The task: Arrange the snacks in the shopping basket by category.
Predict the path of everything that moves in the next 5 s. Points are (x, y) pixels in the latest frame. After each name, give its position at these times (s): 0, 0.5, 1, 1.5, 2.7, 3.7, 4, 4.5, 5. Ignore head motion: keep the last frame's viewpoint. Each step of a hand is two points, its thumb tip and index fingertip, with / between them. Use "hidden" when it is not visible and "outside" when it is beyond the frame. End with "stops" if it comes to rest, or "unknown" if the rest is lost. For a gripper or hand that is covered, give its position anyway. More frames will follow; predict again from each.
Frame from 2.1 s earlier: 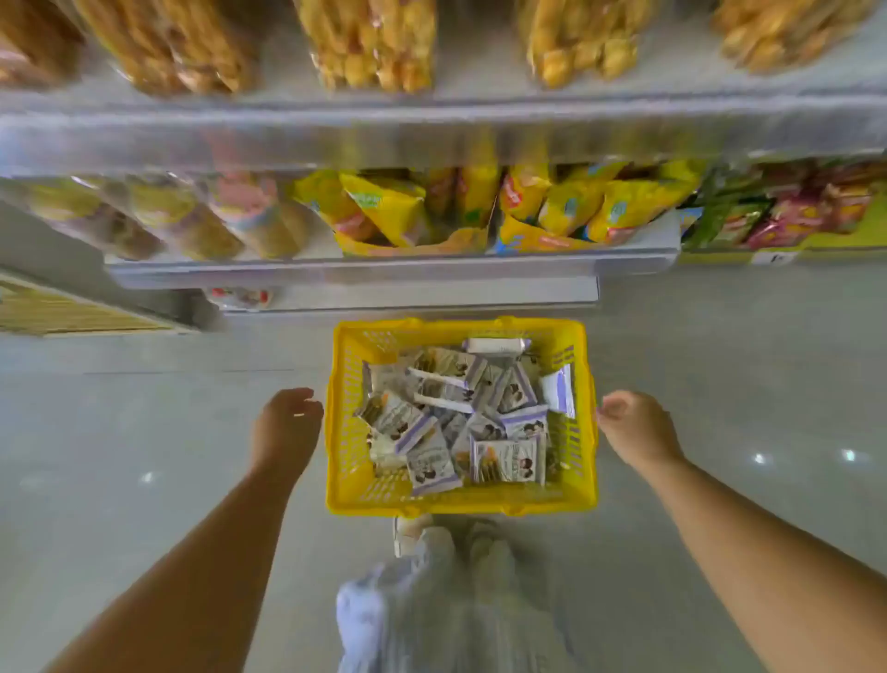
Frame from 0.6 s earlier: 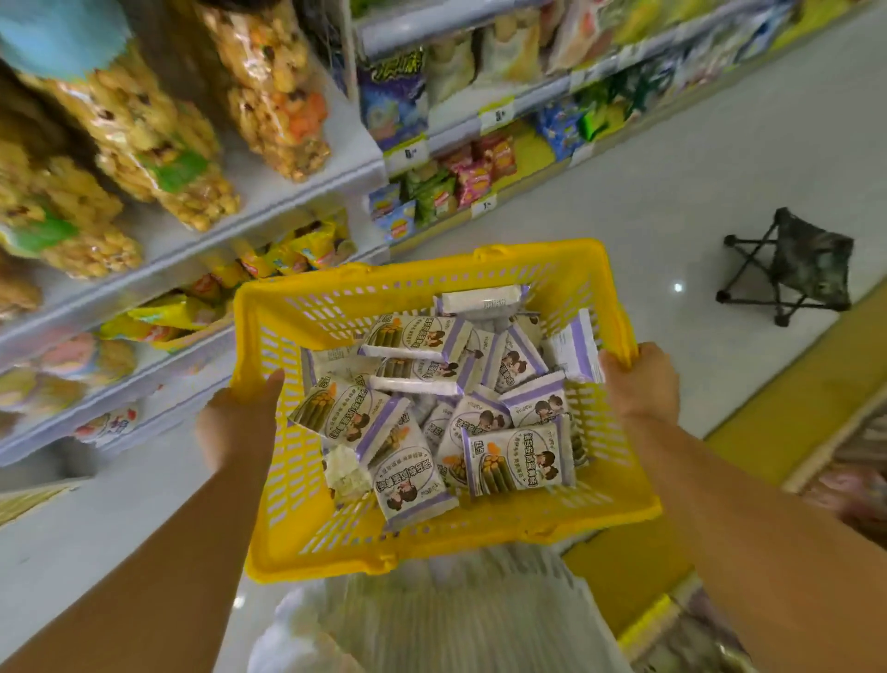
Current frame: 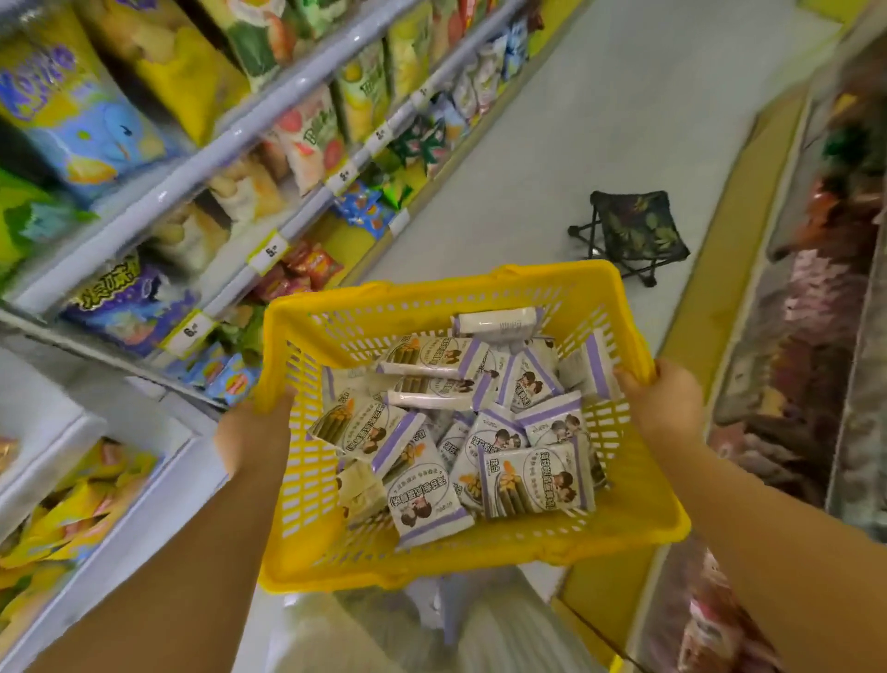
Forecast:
yellow shopping basket: (464, 427) (558, 214) (636, 99) (698, 14) outside outside (730, 64) (700, 115) (698, 127)
white and purple snack packet: (535, 480) (592, 297) (655, 184) (705, 95) (811, 21) (787, 33) (733, 103) (703, 149) (700, 163)
white and purple snack packet: (367, 427) (473, 203) (564, 94) (630, 14) outside outside (688, 69) (667, 117) (666, 124)
white and purple snack packet: (421, 494) (499, 264) (581, 146) (642, 57) outside (747, 11) (699, 86) (674, 135) (671, 145)
white and purple snack packet: (588, 368) (679, 210) (743, 106) (791, 21) outside outside (778, 63) (738, 116) (738, 128)
white and purple snack packet: (485, 455) (575, 202) (666, 76) outside outside outside (740, 59) (705, 111) (705, 123)
left hand: (287, 386)/(276, 424) (425, 150)/(393, 172) (520, 51)/(491, 76) outside outside outside (671, 44)/(661, 53) (655, 93)/(649, 98) (654, 101)/(646, 106)
right hand: (624, 370)/(638, 385) (708, 234)/(720, 245) (759, 134)/(770, 143) (802, 56)/(814, 57) outside (846, 23)/(850, 32) (782, 96)/(788, 106) (750, 145)/(760, 148) (749, 153)/(764, 150)

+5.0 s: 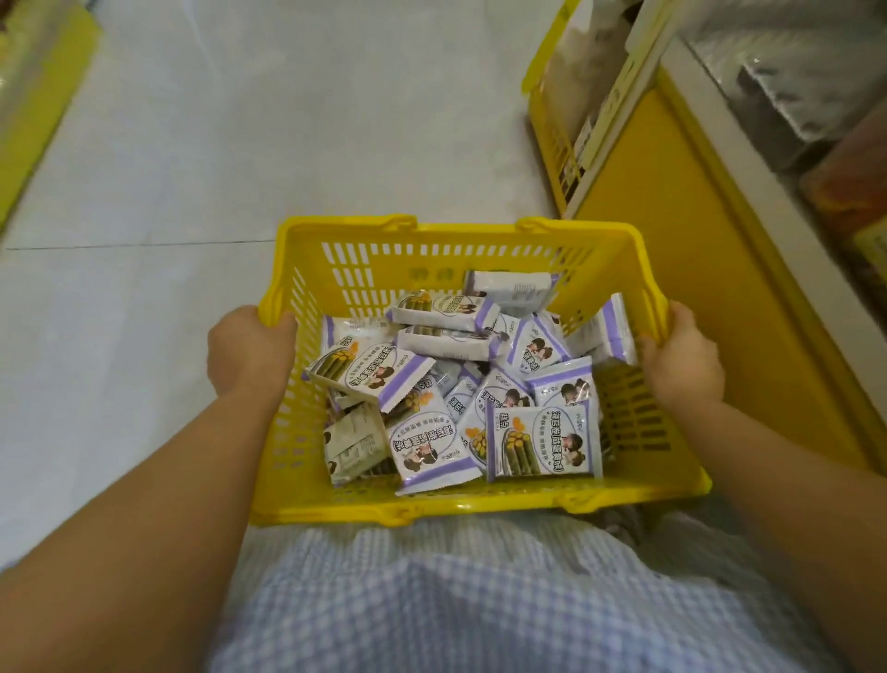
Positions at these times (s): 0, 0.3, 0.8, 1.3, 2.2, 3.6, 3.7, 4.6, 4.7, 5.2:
yellow shopping basket: (471, 375) (489, 428) stops
white and purple snack packet: (543, 441) (563, 486) (560, 484) (561, 479) (449, 330) (428, 349) stops
white and purple snack packet: (369, 369) (378, 416) (381, 414) (388, 407) (373, 318) (357, 330) stops
white and purple snack packet: (427, 444) (442, 483) (440, 480) (440, 480) (440, 480) (500, 464) (494, 456) (383, 373) (366, 358) (362, 359)
white and purple snack packet: (603, 334) (627, 385) (612, 386) (612, 386) (612, 386) (550, 340) (558, 338) (559, 356) stops
white and purple snack packet: (495, 412) (515, 475) (523, 460) (523, 460) (523, 460) (523, 460) (523, 460) (523, 460) (523, 459) (555, 438)
white and purple snack packet: (356, 443) (363, 477) stops
left hand: (283, 311)/(273, 335) (285, 355)/(269, 365) (432, 432)/(414, 378) (407, 422)/(405, 378) (358, 315)/(368, 272) (449, 464)/(487, 430) (461, 465)/(482, 435) (388, 372)/(400, 358) (411, 412)/(417, 389) (373, 439)/(398, 403)
right hand: (647, 336)/(674, 304) (653, 379)/(681, 339) (528, 475)/(532, 416) (547, 489)/(547, 426) (493, 311)/(479, 270) (570, 323)/(559, 305) (576, 322)/(567, 307) (521, 389)/(518, 372) (521, 432)/(512, 382) (553, 413)/(547, 391)

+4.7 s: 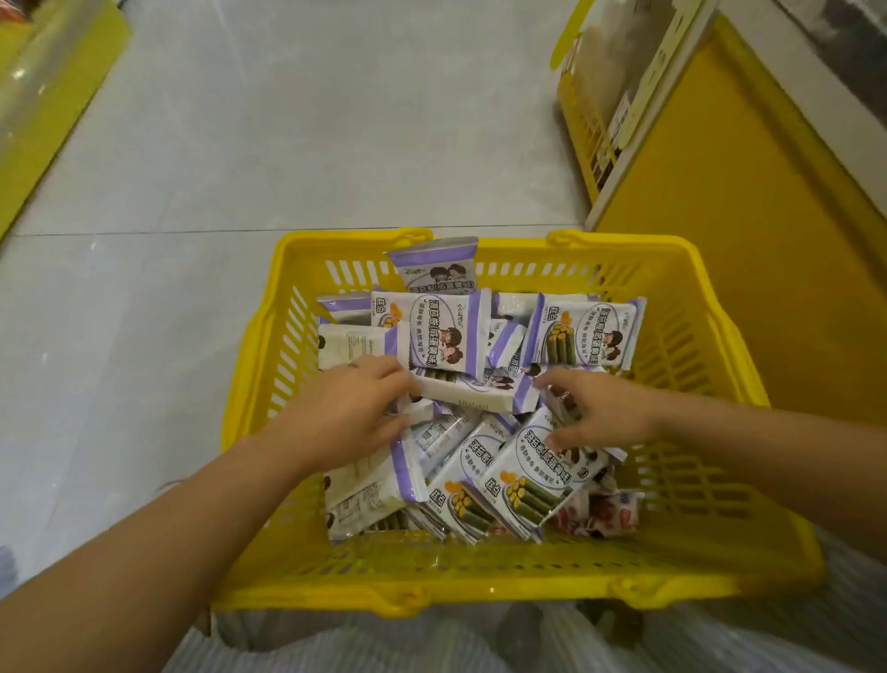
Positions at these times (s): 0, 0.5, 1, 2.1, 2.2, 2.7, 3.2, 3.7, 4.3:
white and purple snack packet: (541, 472) (582, 446) (568, 318) (611, 374) stops
white and purple snack packet: (466, 488) (466, 488) (466, 488) (524, 507) (526, 510) (554, 414) (532, 306) stops
white and purple snack packet: (374, 486) (374, 486) (376, 488) (354, 465) (354, 464) (368, 466) (378, 339) (362, 409) (377, 355)
white and purple snack packet: hidden hidden (557, 475) (557, 475) (557, 475) (557, 475) (557, 475) (544, 483) (554, 418)
left hand: (411, 411)/(420, 385) (370, 441)/(399, 402) (429, 515)/(441, 468) (343, 470)/(375, 434) (337, 468)/(370, 436) (356, 425)/(395, 351) (374, 345)/(348, 268) (394, 428)/(437, 394) (396, 389)/(416, 305)
right hand: (540, 440)/(531, 381) (579, 418)/(572, 392) (598, 317)/(598, 264) (518, 489)/(517, 457) (520, 497)/(515, 462) (553, 382)/(536, 370) (563, 356)/(546, 311) (578, 499)/(528, 447) (582, 421)/(570, 399)

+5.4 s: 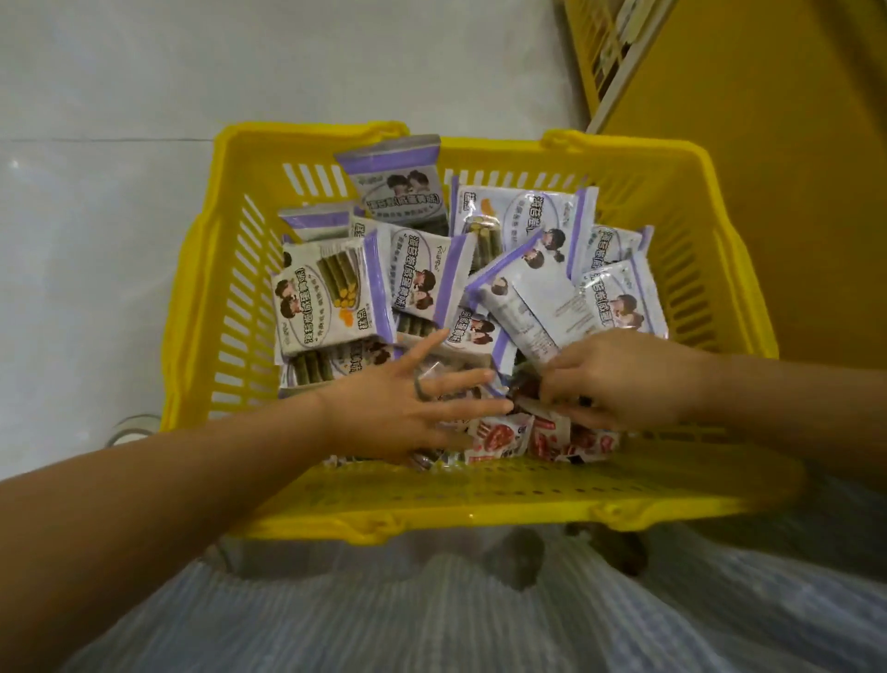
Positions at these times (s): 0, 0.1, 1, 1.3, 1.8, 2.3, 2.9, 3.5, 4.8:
white and purple snack packet: (333, 291) (333, 291) (333, 291) (333, 291) (333, 291) (321, 254) stops
white and purple snack packet: (534, 298) (534, 298) (495, 231) (501, 234) stops
white and purple snack packet: (423, 419) (423, 419) (423, 419) (423, 419) (423, 419) (423, 419) (350, 405) (414, 400) (610, 225)
left hand: (411, 438)/(467, 424) (410, 430)/(459, 431) (356, 376)/(424, 362) (371, 389)/(433, 360) (310, 370)/(343, 360) (346, 333)/(373, 243) (367, 364)/(413, 283) (362, 353)/(412, 281) (368, 358)/(407, 280)
right hand: (554, 404)/(548, 396) (557, 429)/(527, 413) (495, 344)/(466, 237) (500, 298)/(453, 240) (492, 386)/(443, 361) (457, 326)/(439, 316) (452, 422)/(416, 402) (458, 402)/(438, 377) (598, 284)/(566, 227)

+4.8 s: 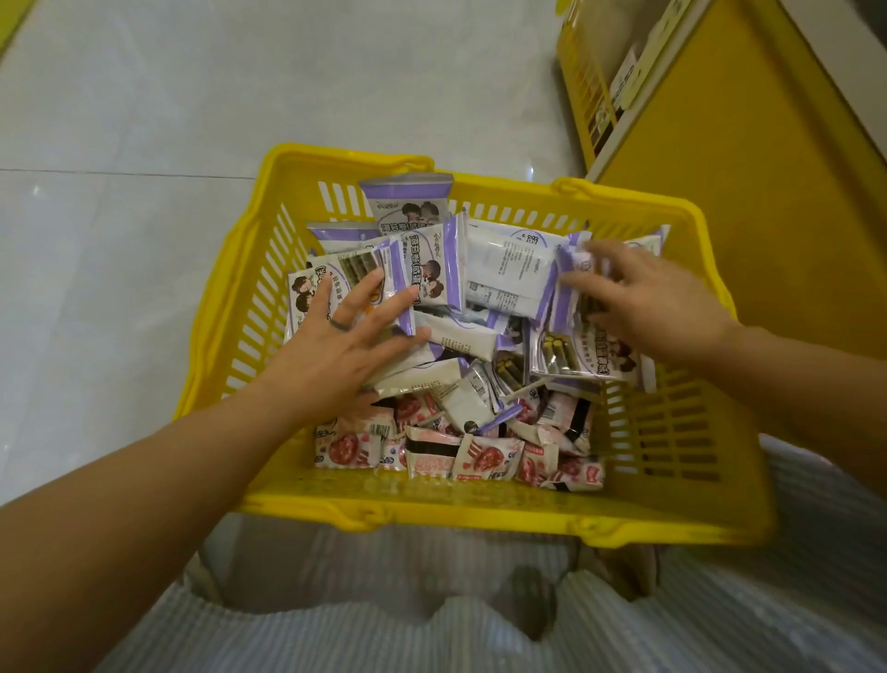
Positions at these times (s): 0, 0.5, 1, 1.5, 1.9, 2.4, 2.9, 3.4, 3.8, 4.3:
white and purple snack packet: (610, 275) (601, 299) stops
small pink snack packet with black stripe: (349, 445) (349, 445) (349, 445) (339, 436) (366, 440) (587, 460) hidden hidden hidden hidden
left hand: (377, 392)/(420, 320) (365, 389)/(419, 305) (367, 382)/(415, 299) (371, 367)/(401, 307) (365, 389)/(402, 311) (377, 388)/(414, 302) (362, 389)/(400, 314) (366, 386)/(397, 317) (362, 389)/(397, 314) (363, 381)/(402, 316)
right hand: (598, 328)/(568, 274) (532, 374)/(525, 363) (371, 465)/(350, 394) (324, 437)/(326, 397) (377, 451)/(340, 413) (576, 464)/(536, 433) (389, 453)/(348, 397) (394, 467)/(345, 407) (388, 451)/(346, 420) (398, 446)/(355, 434)

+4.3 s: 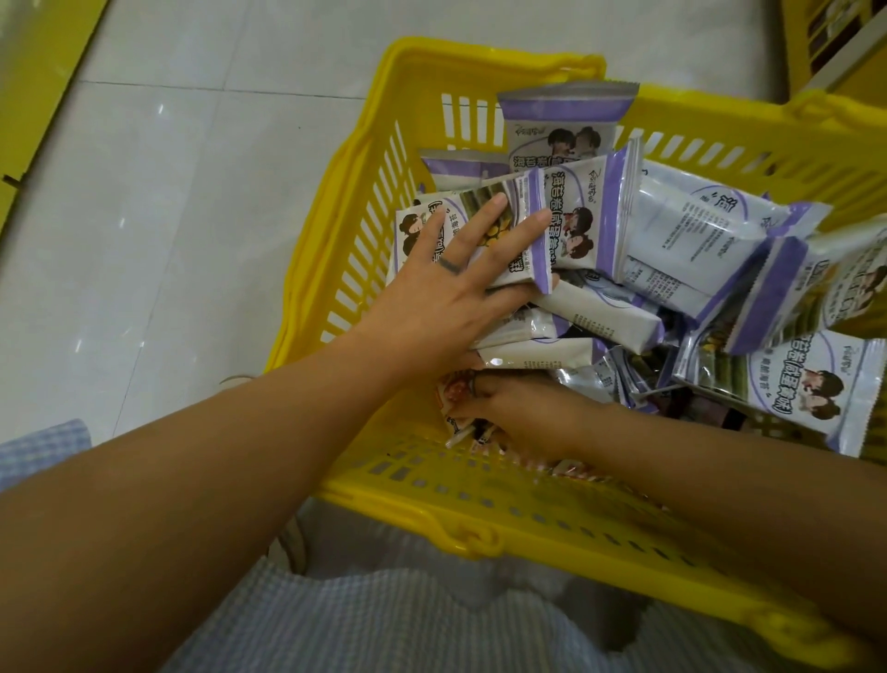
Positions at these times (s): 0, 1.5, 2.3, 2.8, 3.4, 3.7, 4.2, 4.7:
white and purple snack packet: (786, 377) (786, 377) (786, 377) (786, 377) (786, 377) (786, 377) (775, 392) (717, 394)
white and purple snack packet: (815, 287) (815, 287) (815, 287) (815, 287) (815, 287) (815, 287) (815, 287) (784, 296)
small pink snack packet with black stripe: hidden (523, 442) (619, 439) stops
small pink snack packet: hidden (576, 458) (685, 469) stops
small pink snack packet with black stripe: (460, 400) (497, 436) (763, 467) (786, 492) (806, 505) (816, 512) (833, 523) (833, 523)
left hand: (465, 349)/(526, 279) (473, 362)/(522, 283) stops
right hand: (492, 425)/(446, 403) (551, 448)/(468, 394) (792, 488)/(733, 440) (762, 506)/(742, 480) (505, 409)/(489, 387) (530, 427)/(503, 411) (850, 382)/(812, 331) (745, 412)/(779, 346)

